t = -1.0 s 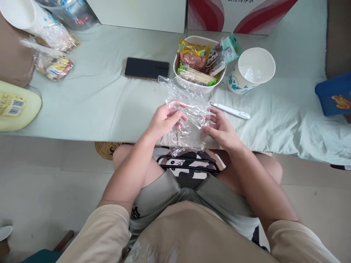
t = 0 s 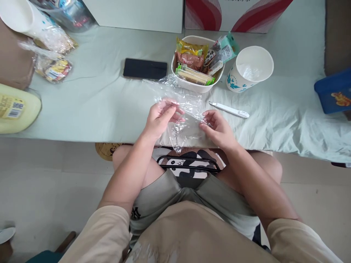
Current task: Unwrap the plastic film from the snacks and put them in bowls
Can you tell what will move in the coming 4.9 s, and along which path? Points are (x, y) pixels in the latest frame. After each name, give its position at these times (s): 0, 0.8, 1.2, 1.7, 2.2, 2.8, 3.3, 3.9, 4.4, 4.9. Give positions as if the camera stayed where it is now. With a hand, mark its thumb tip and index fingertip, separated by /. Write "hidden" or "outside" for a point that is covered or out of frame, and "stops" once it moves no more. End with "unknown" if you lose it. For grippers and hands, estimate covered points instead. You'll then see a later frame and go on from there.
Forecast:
clear plastic film sheet: (182, 111) (190, 125) (194, 126) (198, 121) (195, 117) (192, 123) (185, 112) (195, 125) (198, 124) (197, 117)
left hand: (176, 105)/(177, 104) (181, 114)/(185, 102) (186, 119)/(191, 110) (185, 115)/(187, 114) (180, 119)/(183, 121) (175, 104)/(179, 114) (176, 107)/(171, 101) (187, 122)/(178, 93) (190, 127)/(189, 116) (189, 118)/(185, 112)
right hand: (199, 126)/(203, 117) (224, 113)/(199, 117) (200, 125)/(196, 116) (208, 120)/(207, 126) (211, 127)/(209, 122) (207, 128)/(203, 131) (212, 126)/(200, 124) (209, 122)/(213, 105) (213, 112)/(215, 119) (206, 120)/(207, 124)

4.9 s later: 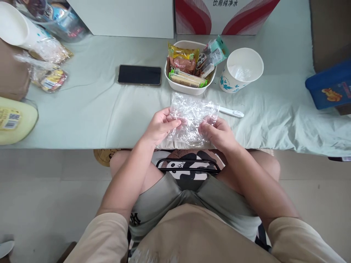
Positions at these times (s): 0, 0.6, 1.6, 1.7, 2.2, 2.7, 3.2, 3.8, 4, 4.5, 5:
clear plastic film sheet: (192, 119) (193, 115) (192, 118) (194, 118) (194, 119) (205, 114) (189, 126) (193, 131) (200, 134) (200, 122) (213, 120)
left hand: (183, 121)/(180, 114) (179, 114)/(177, 116) (181, 122)/(175, 106) (182, 122)/(176, 108) (182, 124)/(176, 120) (184, 118)/(184, 122) (190, 127)/(189, 123) (193, 129)/(192, 126) (194, 126)/(191, 125) (197, 128)/(192, 110) (194, 131)/(191, 129)
right hand: (201, 122)/(203, 125) (202, 121)/(199, 120) (203, 121)/(214, 103) (205, 119)/(211, 108) (207, 119)/(210, 119) (212, 123)/(212, 124) (199, 129)/(197, 117) (194, 129)/(195, 128) (204, 126)/(204, 126) (202, 126)/(207, 116) (206, 121)/(217, 126)

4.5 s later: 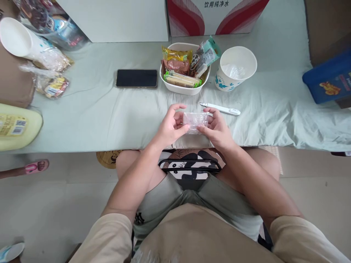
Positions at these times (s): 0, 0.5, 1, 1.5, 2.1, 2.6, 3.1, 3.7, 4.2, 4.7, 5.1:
clear plastic film sheet: (195, 121) (208, 119) (219, 95) (230, 70) stops
yellow snack packet: (54, 87) (54, 87) (54, 87) (54, 87) (54, 87) (54, 87) (54, 87) (53, 89) (56, 91) (145, 99) (194, 123)
clear plastic film wrapper: (48, 81) (48, 81) (48, 81) (48, 81) (48, 81) (48, 81) (48, 81) (45, 84) (49, 85) (139, 92) (194, 121)
left hand: (192, 128)/(187, 110) (190, 131)/(188, 129) (177, 125)/(178, 126) (175, 124)/(176, 126) (159, 120)/(162, 114) (142, 94)/(141, 67) (142, 93)/(143, 66) (58, 101)/(30, 91) (57, 97)/(51, 88) (131, 106)/(136, 99) (183, 123)/(191, 123)
right hand: (196, 126)/(202, 116) (201, 121)/(212, 125) (225, 67)/(231, 73) (228, 68)/(231, 70) (197, 123)/(207, 131) (194, 125)/(204, 133) (194, 125)/(203, 133) (195, 126)/(204, 135) (194, 125)/(202, 134) (195, 123)/(198, 128) (199, 123)/(200, 112)

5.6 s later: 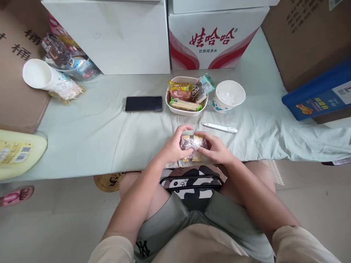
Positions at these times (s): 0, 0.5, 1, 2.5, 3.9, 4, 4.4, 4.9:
yellow snack packet: (193, 145) (201, 133) (180, 122) (185, 127) (186, 130) (190, 133) (195, 140) (193, 141)
clear plastic film wrapper: (193, 145) (202, 132) (182, 122) (187, 127) (186, 129) (189, 132) (190, 140) (189, 140)
left hand: (193, 150)/(191, 129) (202, 141)/(192, 124) (182, 128)/(169, 116) (187, 134)/(178, 121) (182, 132)/(182, 124) (186, 134)/(185, 129) (177, 133)/(177, 131) (176, 134)/(177, 128)
right hand: (196, 148)/(194, 134) (198, 141)/(205, 130) (219, 128)/(218, 125) (219, 132)/(216, 132) (218, 131)/(219, 127) (213, 134)/(214, 127) (201, 145)/(198, 130) (207, 141)/(200, 134)

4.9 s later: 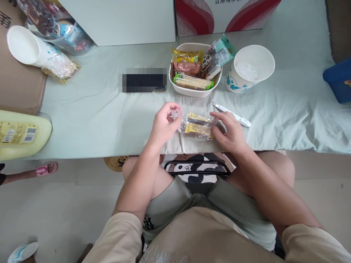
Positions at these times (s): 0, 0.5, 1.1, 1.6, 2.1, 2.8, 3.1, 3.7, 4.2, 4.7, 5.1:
yellow snack packet: (199, 126) (201, 125) (204, 122) (203, 119) (200, 122) (211, 125) (203, 99) (187, 49) (185, 45) (190, 47) (190, 47)
clear plastic film wrapper: (194, 125) (197, 124) (201, 124) (203, 122) (195, 135) (194, 136) (190, 128) (187, 128) (191, 130) (183, 127) (201, 116)
left hand: (179, 117)/(180, 110) (178, 120)/(182, 112) (188, 131)/(188, 127) (181, 127)/(181, 130) (179, 123)/(178, 115) (189, 111)/(185, 117) (177, 109)/(179, 116) (176, 110)/(175, 117) (177, 110)/(176, 117) (176, 113)/(174, 119) (172, 113)/(168, 92)
right hand: (215, 127)/(207, 118) (237, 119)/(230, 114) (230, 124)/(226, 117) (234, 128)/(232, 130) (216, 132)/(209, 126) (207, 130)/(204, 118) unknown

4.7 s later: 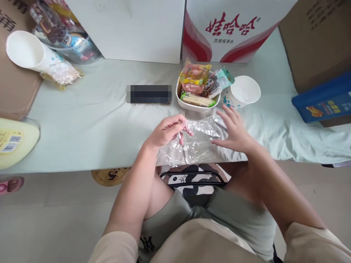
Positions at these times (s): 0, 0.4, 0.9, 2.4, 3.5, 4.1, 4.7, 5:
clear plastic film wrapper: (193, 139) (207, 129) (200, 130) (195, 128) (200, 125) (201, 126) (203, 143) (201, 135)
left hand: (188, 126)/(185, 131) (184, 126)/(177, 106) (179, 107)/(175, 113) (175, 130)/(173, 116) (175, 132)/(174, 120) (177, 136)/(179, 124) (179, 139)/(181, 130) (178, 138)/(179, 128)
right hand: (209, 142)/(214, 115) (242, 113)/(241, 116) (232, 125)/(246, 104) (241, 122)/(232, 116) (234, 126)/(230, 114) (264, 113)/(241, 106) (227, 131)/(226, 129) (240, 120)/(241, 112)

